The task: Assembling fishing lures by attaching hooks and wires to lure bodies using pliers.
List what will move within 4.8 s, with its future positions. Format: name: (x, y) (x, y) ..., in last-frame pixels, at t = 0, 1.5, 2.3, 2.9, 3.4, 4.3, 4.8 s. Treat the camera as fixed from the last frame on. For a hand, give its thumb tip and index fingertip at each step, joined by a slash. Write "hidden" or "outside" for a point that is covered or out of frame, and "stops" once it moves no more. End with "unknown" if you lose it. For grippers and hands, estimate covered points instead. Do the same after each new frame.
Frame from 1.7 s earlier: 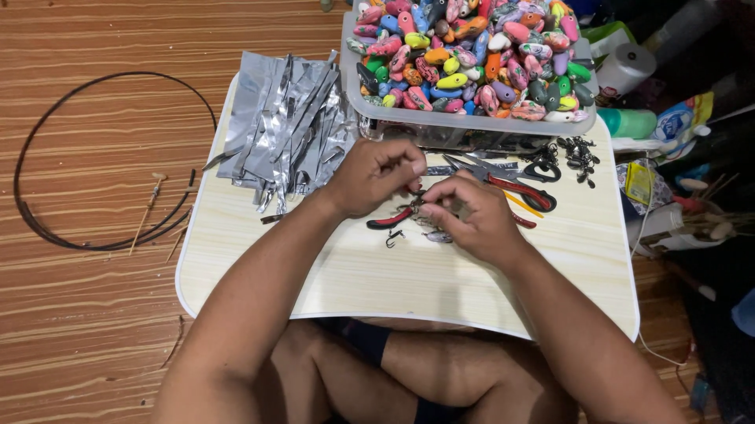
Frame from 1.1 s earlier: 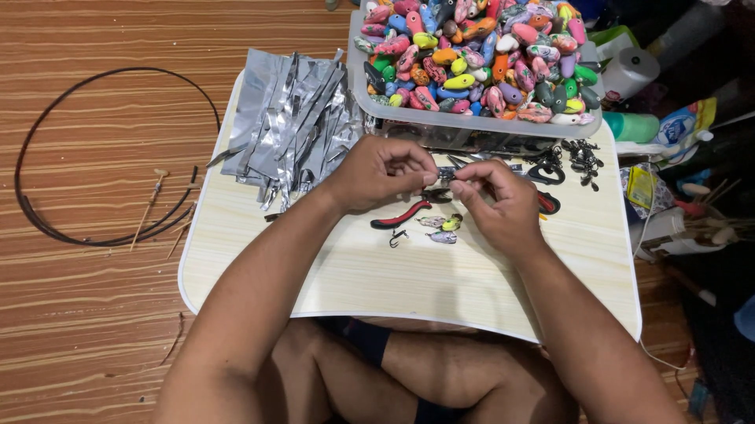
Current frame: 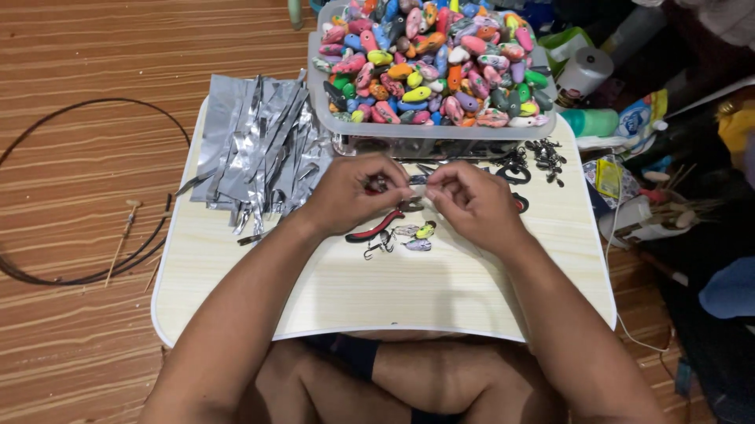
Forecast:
thin metal wire: (419, 190) (407, 165) (409, 168) (409, 159) (411, 160) (427, 178) (425, 189)
left hand: (406, 199)/(402, 193) (401, 173)/(403, 148) (401, 169)/(403, 156) (396, 161)/(402, 139) (393, 159)/(400, 143) (418, 189)/(418, 173) (416, 188)/(417, 190)
right hand: (434, 195)/(435, 182) (430, 210)/(432, 204) (439, 204)/(436, 199) (445, 226)/(435, 221) (436, 227)/(427, 224) (438, 181)/(436, 174) (432, 194)/(432, 188)

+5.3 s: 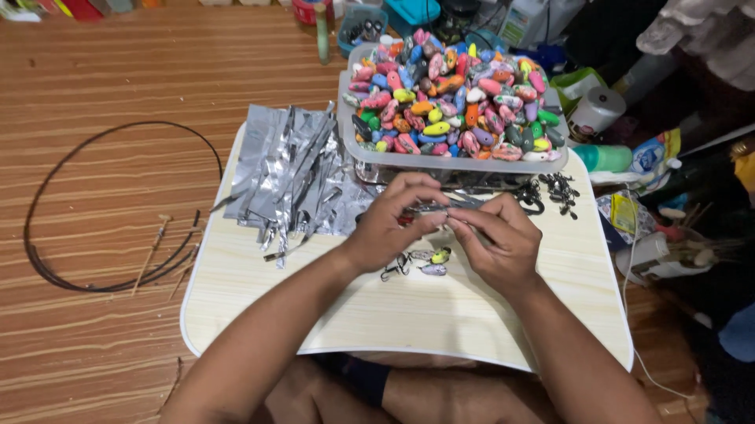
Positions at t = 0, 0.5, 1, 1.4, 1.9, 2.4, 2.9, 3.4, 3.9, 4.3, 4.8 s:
thin metal wire: (448, 208) (449, 204) (440, 196) (458, 202) (467, 203) (479, 196) (476, 200) (469, 203) (550, 161) (560, 161) (556, 159)
left hand: (443, 222)/(446, 202) (437, 218)/(436, 213) (424, 208)/(422, 204) (435, 215)/(433, 212) (433, 217)/(432, 214) (437, 216)/(437, 210) (446, 214)/(446, 211) (446, 210)/(450, 202) (499, 152)/(508, 129) (525, 134)/(544, 100) (531, 113)/(530, 105)
right hand: (453, 221)/(452, 212) (458, 211)/(459, 204) (450, 205)/(452, 199) (480, 208)/(480, 207) (494, 208)/(497, 207) (504, 196)/(511, 202) (528, 180)/(521, 181) (479, 209)/(480, 204) (573, 169)/(554, 163) stops

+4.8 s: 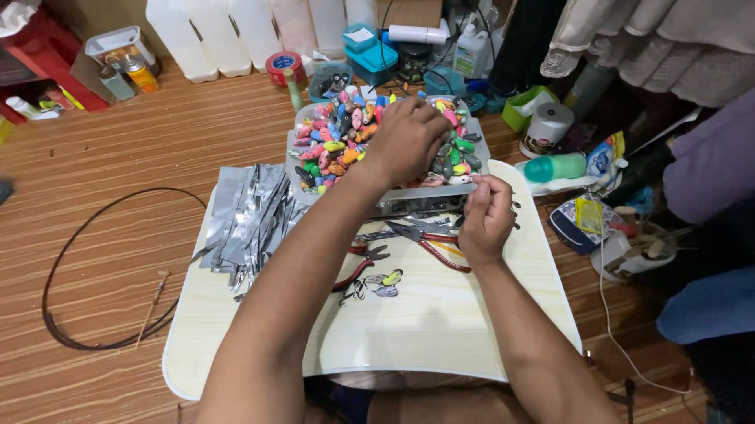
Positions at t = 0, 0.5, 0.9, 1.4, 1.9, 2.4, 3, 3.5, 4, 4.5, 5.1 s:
thin metal wire: (471, 177) (474, 177) (476, 177) (467, 178) (451, 186) (427, 196) (408, 205) (405, 212) (442, 187) (454, 187) (456, 187)
lavender lure body: hidden hidden (449, 117) (373, 190) (369, 227) (374, 224) (376, 226) (383, 262) (374, 235) (405, 170) (401, 170)
salmon pink lure body: hidden hidden hidden hidden (425, 237) (466, 368) hidden hidden hidden hidden hidden
left hand: (446, 138)/(445, 131) (443, 124)/(447, 120) (440, 114)/(451, 107) (368, 190)/(372, 183) (370, 237)/(369, 215) (371, 240)/(371, 210) (374, 245)/(374, 212) (379, 260)/(377, 251) (373, 239)/(364, 235) (393, 174)/(391, 161) (401, 170)/(401, 156)
right hand: (487, 185)/(474, 178) (488, 183)/(476, 176) (491, 184)/(479, 177) (481, 184)/(471, 178) (464, 191)/(454, 185) (433, 198)/(427, 194) (421, 206)/(411, 206) (417, 210)/(410, 211) (454, 190)/(445, 186) (465, 193)/(458, 185) (464, 193)/(458, 184)

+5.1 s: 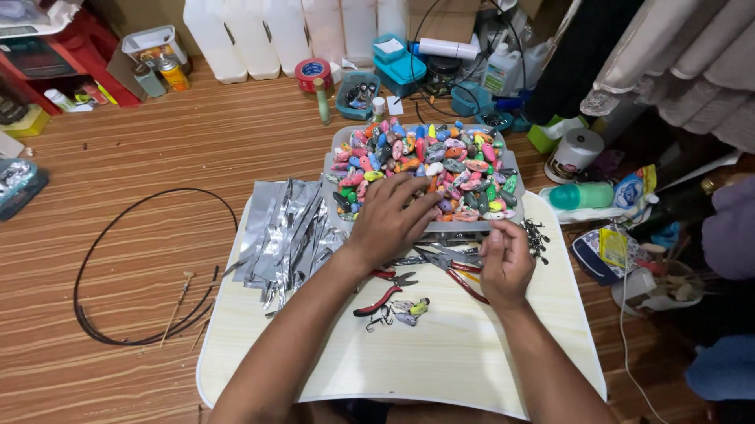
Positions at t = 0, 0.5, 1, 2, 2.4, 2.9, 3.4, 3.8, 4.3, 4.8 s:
thin metal wire: (490, 224) (517, 223) (511, 228) (528, 225) (513, 234) (481, 247) (455, 241) (446, 254) (422, 270) (420, 268)
pale pink speckled lure body: hidden hidden hidden (463, 130) (411, 230) (412, 254) (415, 266) (416, 273) (414, 264) (416, 259)
left hand: (438, 208)/(439, 194) (392, 180)/(379, 154) (375, 173)/(360, 148) (462, 134)/(460, 128) (416, 236)/(408, 206) (413, 272)/(407, 237) (416, 273)/(418, 250) (414, 272)/(416, 258) (400, 257)/(406, 247) (406, 266)/(408, 246)
right hand: (498, 231)/(492, 221) (507, 218)/(525, 211) (509, 223)/(515, 227) (530, 228)/(532, 227) (513, 237)/(508, 233) (490, 250)/(482, 245) (471, 250)/(463, 245) (463, 254)/(452, 250) (424, 277)/(421, 269) (426, 274)/(421, 273)

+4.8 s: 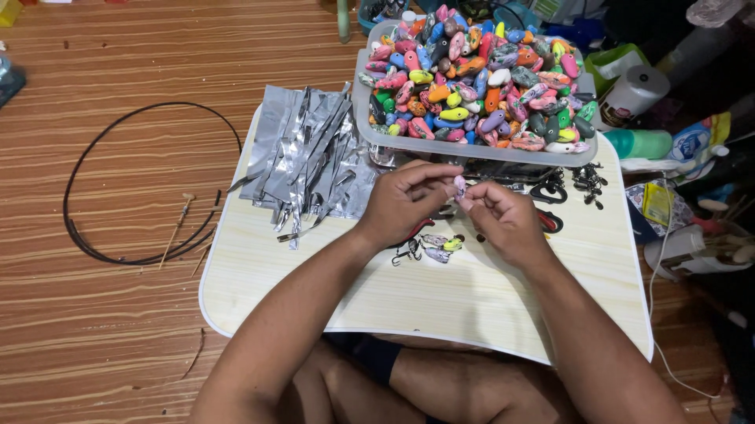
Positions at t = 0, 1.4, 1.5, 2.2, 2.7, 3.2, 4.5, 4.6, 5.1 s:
thin metal wire: (461, 198) (465, 196) (463, 197) (469, 192) (470, 193) (478, 189) stops
pale pink speckled lure body: (460, 186) (461, 187) (452, 178) (427, 163) (424, 140) (418, 141) (437, 123) (433, 118) (432, 124)
left hand: (451, 191)/(455, 169) (457, 193)/(454, 170) (450, 181)/(447, 160) (436, 167)/(425, 152) (430, 151)/(420, 140) (420, 148)/(411, 136) (442, 124)/(436, 101) (438, 120)/(429, 95) (442, 126)/(439, 107)
right hand: (467, 205)/(461, 204) (462, 207)/(465, 206) (465, 209)/(466, 207) (472, 199)/(473, 196) (472, 198)/(474, 194) (483, 197)/(483, 189) (479, 192)/(479, 183) stops

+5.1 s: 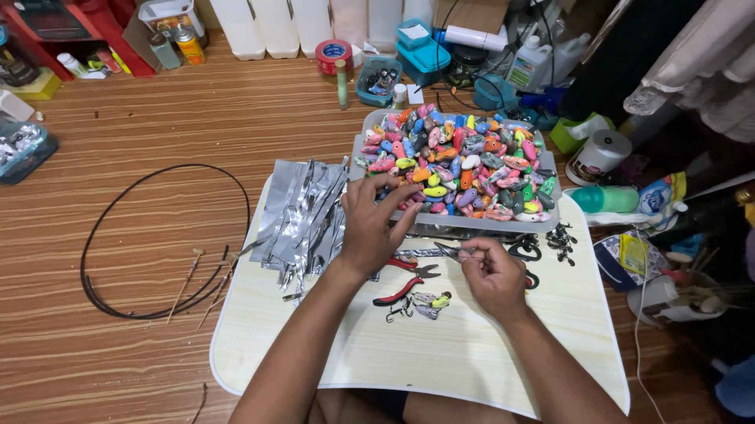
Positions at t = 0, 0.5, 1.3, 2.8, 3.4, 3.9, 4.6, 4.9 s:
thin metal wire: (460, 251) (474, 251) (478, 248) (480, 247) (480, 247) (473, 247) (452, 241) (453, 241)
pink lure body: hidden hidden hidden (372, 151) (372, 145) (421, 237) (424, 243) (410, 232)
left hand: (422, 204)/(418, 189) (371, 153)/(369, 138) (355, 151)/(358, 132) (371, 158)/(372, 142) (363, 151)/(367, 137) (429, 249)/(422, 215) (428, 247)/(430, 223) (412, 234)/(413, 214)
right hand: (463, 255)/(463, 247) (478, 257)/(479, 239) (480, 254)/(491, 227) (484, 248)/(491, 228) (484, 247)/(491, 227) (480, 248)/(471, 233) (473, 247)/(457, 244) (475, 246)/(461, 246)

